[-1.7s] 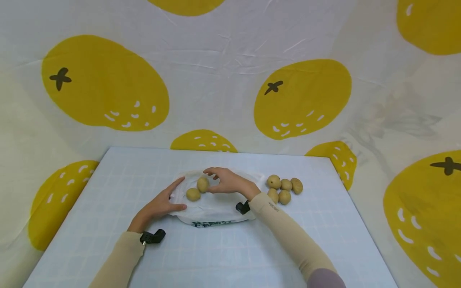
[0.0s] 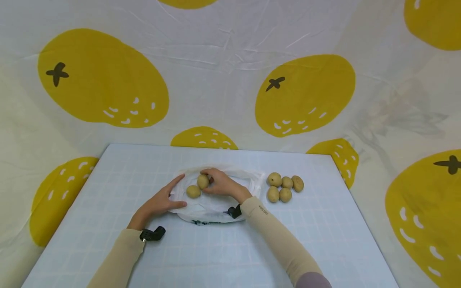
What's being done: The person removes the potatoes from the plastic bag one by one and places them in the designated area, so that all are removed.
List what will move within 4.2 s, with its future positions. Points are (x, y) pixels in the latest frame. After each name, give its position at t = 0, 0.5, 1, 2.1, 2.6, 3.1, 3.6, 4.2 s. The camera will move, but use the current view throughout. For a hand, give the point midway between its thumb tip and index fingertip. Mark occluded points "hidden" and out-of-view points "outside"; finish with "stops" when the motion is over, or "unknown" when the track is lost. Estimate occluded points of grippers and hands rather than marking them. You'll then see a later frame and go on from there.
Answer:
oval yellow potato: (203, 182) (203, 181) (203, 181) (206, 182) (217, 184) (226, 185) (240, 181) (254, 179)
right hand: (199, 183) (200, 183) (200, 183) (204, 183) (215, 186) (224, 189) (239, 184) (253, 182)

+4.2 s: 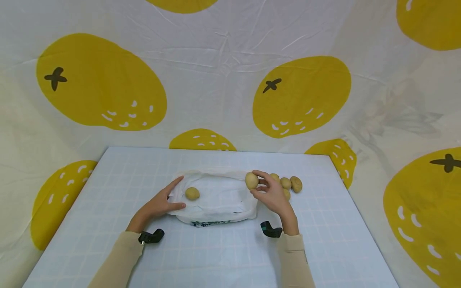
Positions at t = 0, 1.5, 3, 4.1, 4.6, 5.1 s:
oval yellow potato: (251, 180) (282, 185) (297, 196) stops
right hand: (251, 183) (282, 187) (299, 197) stops

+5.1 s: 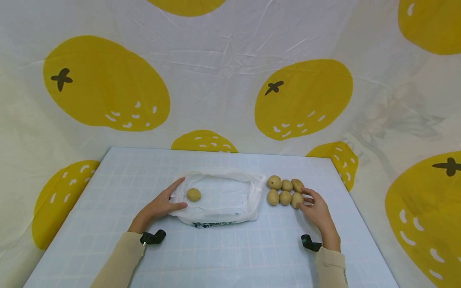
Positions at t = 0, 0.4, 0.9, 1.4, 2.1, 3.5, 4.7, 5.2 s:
right hand: (300, 198) (301, 197) (303, 192) (289, 181) (243, 176) (199, 185) (189, 198) (190, 196)

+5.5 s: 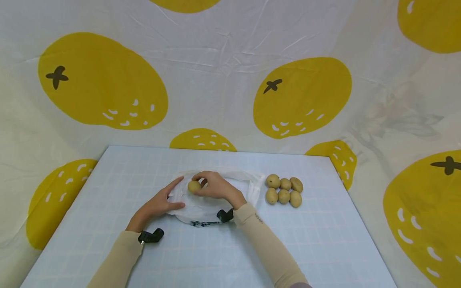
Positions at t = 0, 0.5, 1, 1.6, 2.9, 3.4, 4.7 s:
small round yellow potato: (194, 186) (207, 172) (224, 168) (243, 168) (260, 170) (271, 171) (299, 181)
right hand: (191, 189) (205, 174) (221, 170) (241, 169) (260, 170) (271, 173) (300, 181)

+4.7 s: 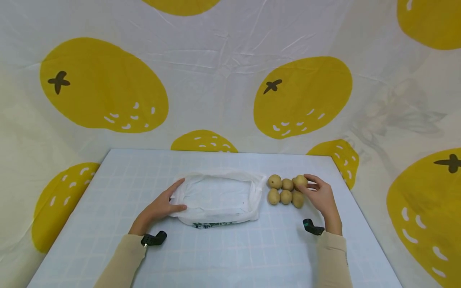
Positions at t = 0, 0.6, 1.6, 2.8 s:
small round yellow potato: (301, 182) (311, 185) (310, 189) (309, 188)
right hand: (302, 181) (312, 183) (312, 188) (311, 189)

